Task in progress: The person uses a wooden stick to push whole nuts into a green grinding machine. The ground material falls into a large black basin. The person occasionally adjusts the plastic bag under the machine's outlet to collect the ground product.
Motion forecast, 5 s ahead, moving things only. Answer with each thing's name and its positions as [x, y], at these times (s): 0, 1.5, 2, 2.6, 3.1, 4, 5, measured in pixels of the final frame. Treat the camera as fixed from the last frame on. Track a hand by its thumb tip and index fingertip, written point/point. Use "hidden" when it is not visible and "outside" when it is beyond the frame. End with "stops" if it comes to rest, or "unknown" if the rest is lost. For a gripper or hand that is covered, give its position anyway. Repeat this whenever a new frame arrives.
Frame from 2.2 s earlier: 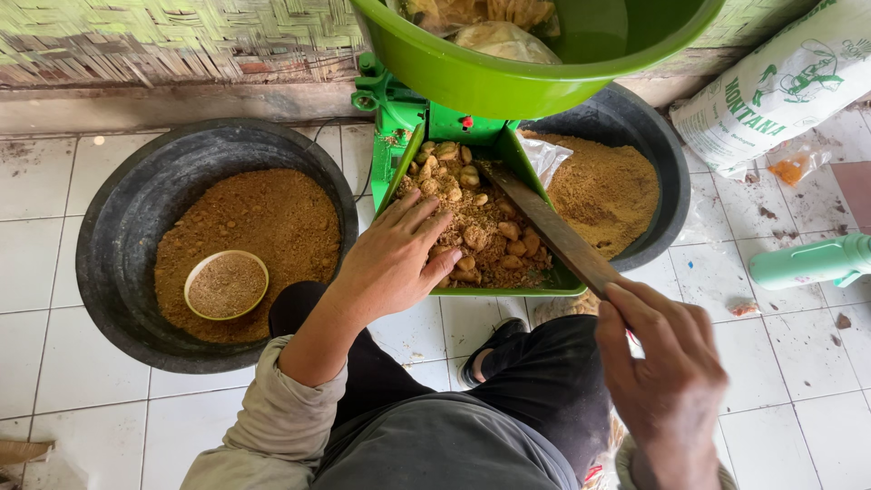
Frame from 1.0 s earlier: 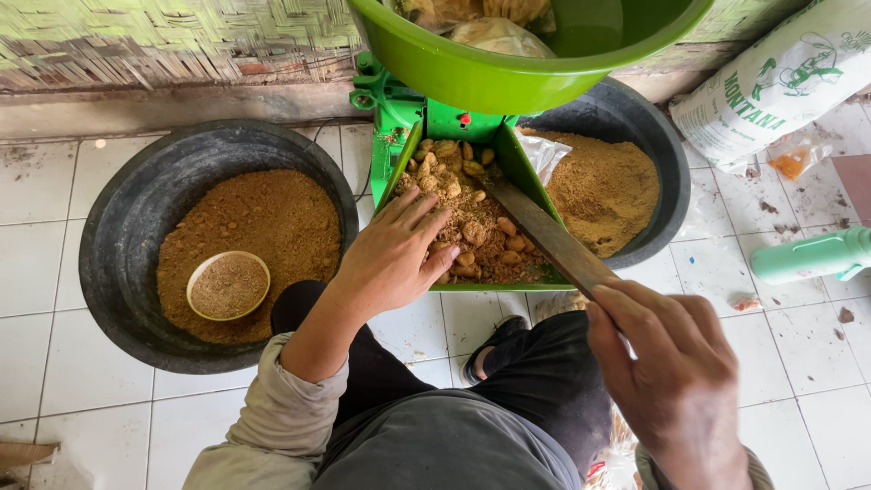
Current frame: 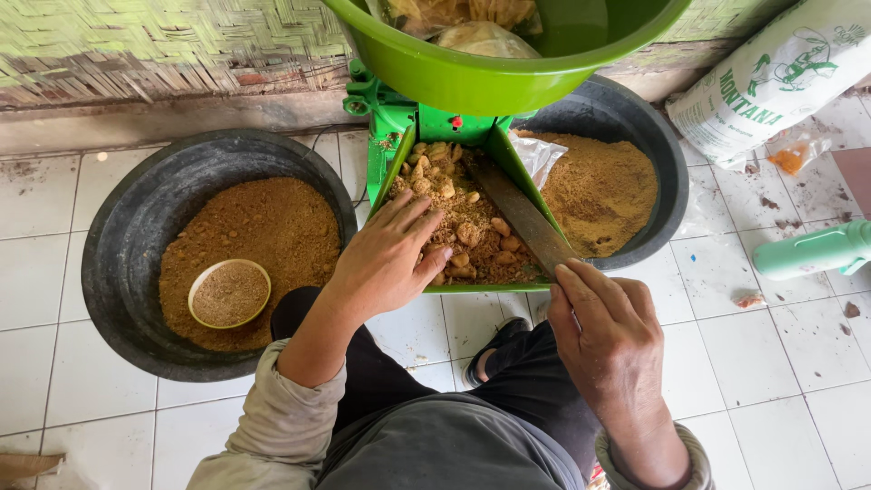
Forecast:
flat wooden stick: [527, 222] [522, 218] [522, 214] [511, 206] [508, 204] [501, 200] [511, 205]
right hand: [555, 287]/[564, 268] [547, 284]/[556, 264] [550, 285]/[559, 266] [529, 267]/[535, 248] [527, 265]/[534, 247] [511, 258]/[518, 235] [533, 268]/[541, 245]

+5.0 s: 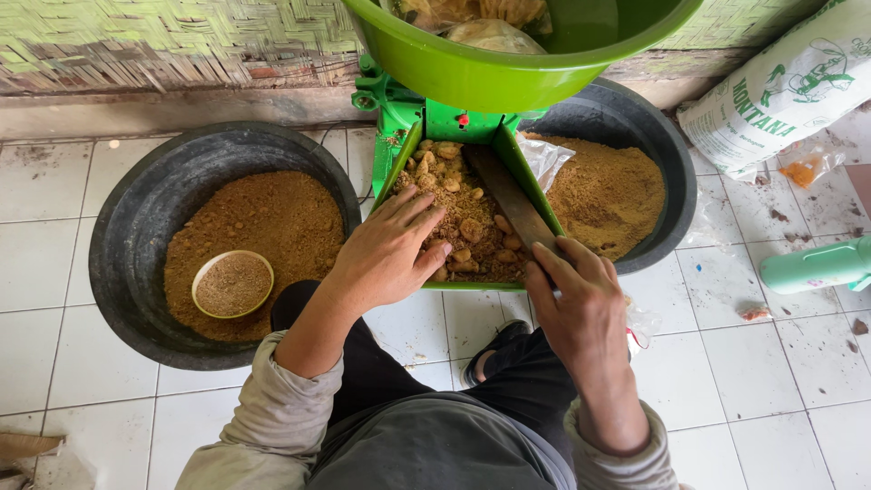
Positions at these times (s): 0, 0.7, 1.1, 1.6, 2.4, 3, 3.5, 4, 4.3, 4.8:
flat wooden stick: [512, 204] [522, 209] [507, 200] [500, 197] [526, 216] [522, 214] [501, 199] [501, 199] [508, 203] [587, 236]
right hand: [531, 268]/[540, 245] [551, 275]/[557, 253] [523, 259]/[528, 239] [514, 257]/[518, 234] [564, 284]/[570, 265] [555, 280]/[560, 261] [513, 259]/[519, 238] [516, 260]/[521, 236] [530, 265]/[535, 244] [670, 304]/[683, 296]

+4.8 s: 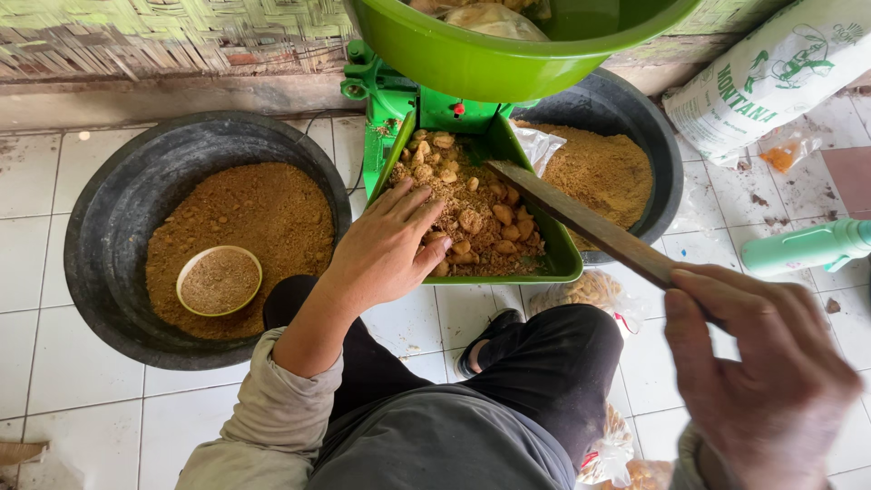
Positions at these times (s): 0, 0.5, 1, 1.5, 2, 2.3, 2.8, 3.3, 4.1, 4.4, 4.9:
flat wooden stick: [592, 229] [564, 223] [517, 199] [501, 186] [511, 194] [507, 195] [521, 206] [515, 224] [543, 245] [549, 255] [533, 255]
right hand: [675, 298]/[689, 290] [630, 276]/[640, 264] [545, 267]/[550, 253] [514, 250]/[521, 230] [533, 259]/[539, 241] [525, 259]/[531, 239] [577, 272]/[597, 265] [561, 294]/[578, 290] [544, 326]/[555, 312] [542, 329]/[552, 316] [531, 316]/[539, 302]

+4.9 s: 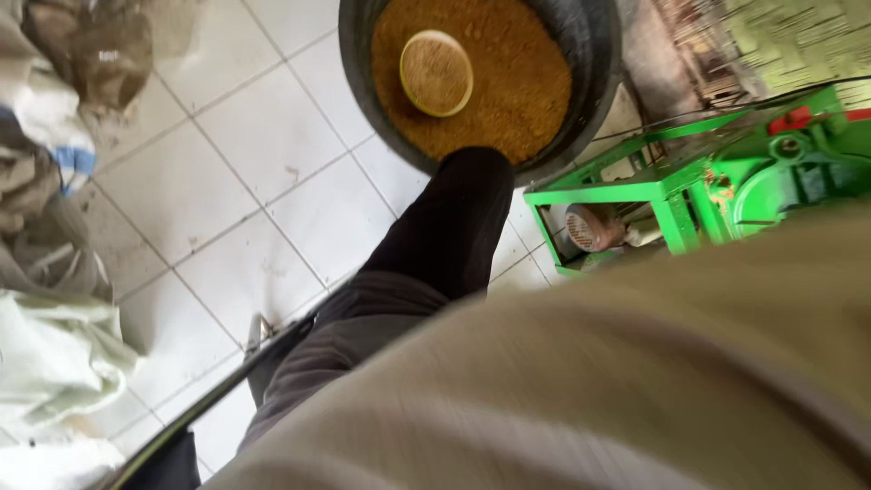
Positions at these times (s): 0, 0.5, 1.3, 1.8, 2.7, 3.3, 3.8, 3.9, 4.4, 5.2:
flat wooden stick: [768, 367] [759, 353] outside outside outside [835, 300] [833, 294] [834, 292] [825, 288] [827, 289]
left hand: [821, 410]/[831, 391] outside [750, 243]/[743, 233] [737, 238]/[741, 210] [733, 253]/[741, 209] [730, 254]/[743, 213] [732, 255]/[749, 215] [734, 256]/[748, 216] [728, 254]/[745, 216] [727, 251]/[745, 214]
right hand: [723, 410]/[721, 402] outside/[806, 489] outside [832, 443]/[869, 468] [834, 408]/[867, 432] [774, 354]/[796, 359] [775, 343]/[794, 340] [775, 339]/[793, 335] [765, 328]/[781, 323] [768, 327]/[786, 321]

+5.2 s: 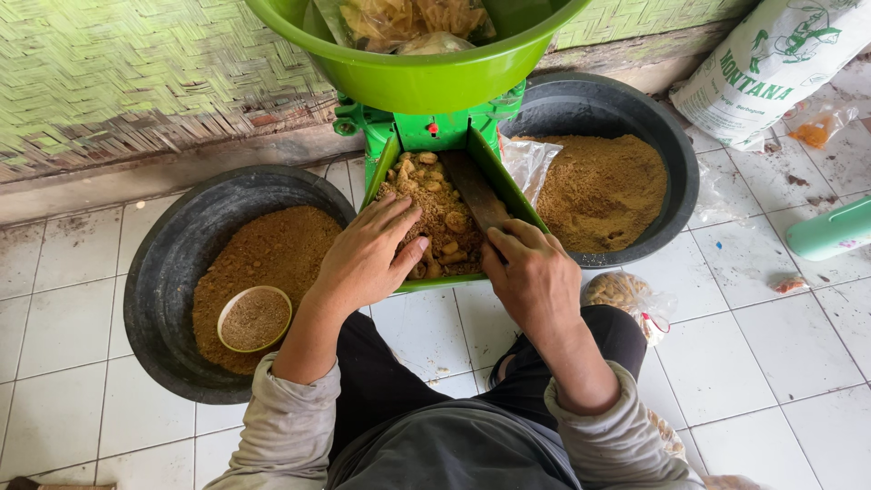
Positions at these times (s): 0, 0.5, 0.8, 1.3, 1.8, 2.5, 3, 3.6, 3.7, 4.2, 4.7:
flat wooden stick: [478, 197] [519, 226] [503, 217] [481, 202] [483, 202] [475, 194] [473, 193] [485, 195] [485, 197] [545, 237] [493, 205]
right hand: [488, 249]/[494, 231] [555, 300]/[561, 278] [527, 282]/[530, 260] [500, 271]/[503, 251] [503, 272]/[505, 253] [487, 247]/[489, 231] [488, 250]/[489, 233] [509, 248]/[509, 228] [507, 257]/[509, 235] [605, 287]/[613, 272] [541, 265]/[546, 249]

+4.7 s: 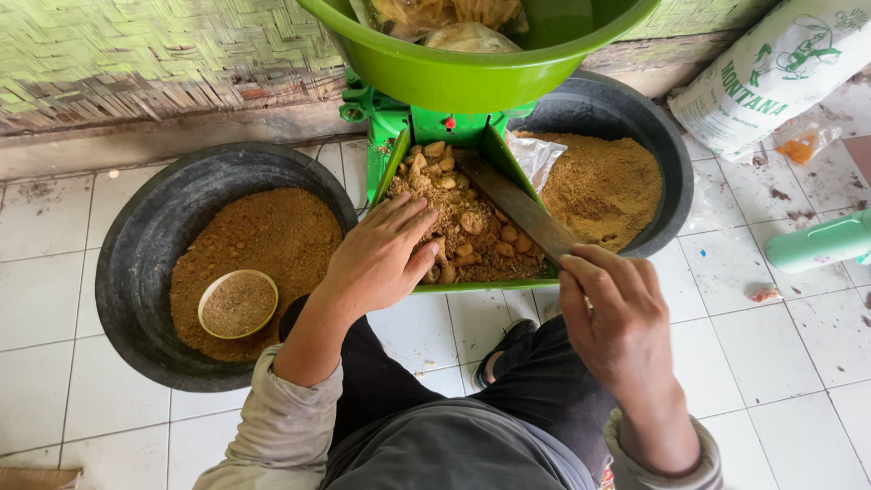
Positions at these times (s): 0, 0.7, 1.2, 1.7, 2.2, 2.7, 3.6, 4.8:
flat wooden stick: [520, 212] [513, 206] [500, 205] [485, 195] [483, 193] [498, 197] [623, 278] [531, 231]
right hand: [566, 279]/[574, 263] [558, 275]/[562, 262] [523, 272]/[527, 256] [500, 256]/[503, 236] [498, 259]/[501, 238] [519, 252]/[523, 236] [726, 338]/[744, 343] [586, 299]/[596, 290]

